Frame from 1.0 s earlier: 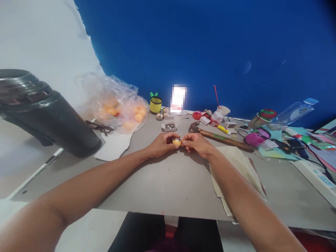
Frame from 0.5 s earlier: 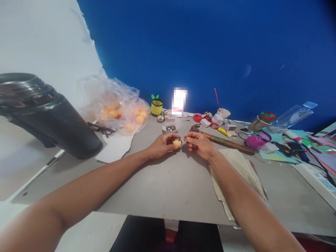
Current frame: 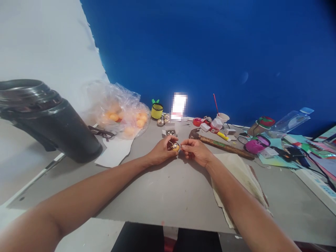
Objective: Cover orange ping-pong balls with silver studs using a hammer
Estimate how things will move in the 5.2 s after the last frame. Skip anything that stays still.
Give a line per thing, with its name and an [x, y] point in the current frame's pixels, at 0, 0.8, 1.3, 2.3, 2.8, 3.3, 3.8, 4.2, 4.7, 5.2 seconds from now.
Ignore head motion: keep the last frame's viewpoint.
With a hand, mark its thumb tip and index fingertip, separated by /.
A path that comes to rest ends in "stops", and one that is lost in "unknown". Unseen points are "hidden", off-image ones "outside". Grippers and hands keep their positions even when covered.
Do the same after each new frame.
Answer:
left hand: [179, 153]/[178, 142] [179, 154]/[178, 147] [181, 155]/[180, 148] [180, 155]/[182, 150] [182, 156]/[183, 152] stops

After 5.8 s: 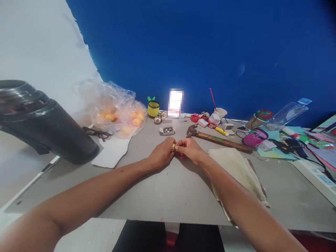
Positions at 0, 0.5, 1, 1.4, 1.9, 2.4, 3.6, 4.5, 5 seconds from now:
orange ping-pong ball with silver studs: [174, 147] [172, 142] [172, 142] [170, 140] stops
claw hammer with wooden handle: [215, 139] [215, 139] [215, 139] [215, 139] [215, 139] [215, 139] [218, 140] [207, 136] [208, 138]
left hand: [174, 151]/[174, 149] [170, 147]/[172, 145] [168, 148]/[172, 145] [170, 145]/[171, 142] [171, 145]/[171, 142] [174, 147]/[176, 140] [174, 147]/[173, 138] [176, 144]/[175, 140] [176, 146]/[175, 141]
right hand: [172, 149]/[177, 150] [172, 145]/[173, 147] [173, 143]/[172, 145] [171, 142]/[171, 144] [170, 142]/[173, 144] [176, 140]/[178, 140] [194, 137]/[198, 132] [185, 132]/[187, 129] [185, 131]/[188, 129]

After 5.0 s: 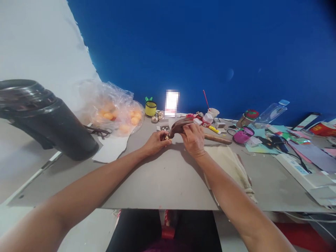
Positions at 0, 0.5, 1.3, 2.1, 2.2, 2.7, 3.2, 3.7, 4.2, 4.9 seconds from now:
claw hammer with wooden handle: [201, 134] [203, 134] [208, 133] [208, 140] stops
left hand: [172, 143]/[172, 139] [172, 143]/[172, 138] [170, 144]/[170, 135] [174, 146]/[173, 141] [173, 146]/[173, 142] [172, 148]/[172, 144] stops
right hand: [181, 129]/[183, 127] [182, 129]/[184, 127] [187, 131]/[187, 126] [188, 132]/[187, 128] [185, 131]/[183, 130] [164, 129]/[165, 130] [164, 130]/[163, 131] [165, 127]/[164, 129] [164, 130]/[164, 130] [165, 126]/[162, 126]

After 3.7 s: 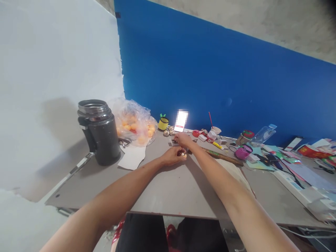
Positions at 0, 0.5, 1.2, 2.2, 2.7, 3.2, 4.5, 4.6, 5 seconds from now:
small silver stud: hidden hidden hidden [186, 149] [185, 149] [191, 151] [189, 149] [188, 149] [193, 140]
left hand: [185, 159]/[185, 157] [186, 159]/[185, 157] [186, 158]/[186, 156] [185, 153]/[186, 151] [187, 150]/[186, 154] [186, 150]/[184, 154] [185, 157]/[186, 153] stops
right hand: [176, 139]/[175, 141] [175, 142]/[175, 142] [177, 139]/[174, 139] [186, 149]/[187, 146] [185, 149]/[185, 147] [193, 150]/[194, 151] [189, 148]/[189, 150] [189, 147]/[189, 149] [191, 140]/[192, 142]

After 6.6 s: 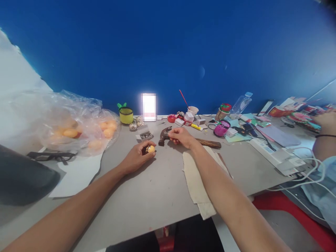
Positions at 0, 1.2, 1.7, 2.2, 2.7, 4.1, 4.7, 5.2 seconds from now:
small silver stud: [168, 134] [157, 148] [158, 144] [155, 144] [154, 145] [154, 149] [153, 149] [155, 144]
left hand: [155, 153]/[155, 148] [154, 153]/[154, 143] [153, 152]/[153, 143] [152, 148]/[152, 142] [155, 155]/[155, 145] stops
right hand: [166, 134]/[170, 136] [157, 148]/[158, 147] [157, 143]/[159, 143] [155, 144]/[157, 145] [154, 147]/[156, 148] [153, 150]/[155, 151] [153, 150]/[155, 150] [155, 144]/[157, 145]

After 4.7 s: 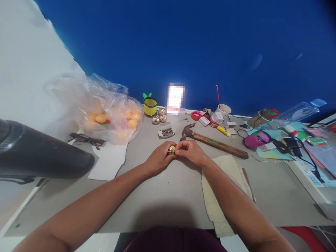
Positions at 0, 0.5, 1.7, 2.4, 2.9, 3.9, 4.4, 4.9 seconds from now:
left hand: [176, 154]/[177, 149] [175, 154]/[176, 148] [177, 152]/[175, 148] [174, 150]/[173, 146] [176, 152]/[175, 143] [169, 146]/[172, 144] [169, 140]/[169, 143] [174, 151]/[173, 141]
right hand: [175, 153]/[177, 153] [177, 146]/[179, 148] [175, 151]/[177, 152] [174, 149]/[176, 150] [173, 148]/[177, 149] [176, 146]/[179, 148] [190, 137]/[193, 134] [190, 133]/[191, 130]

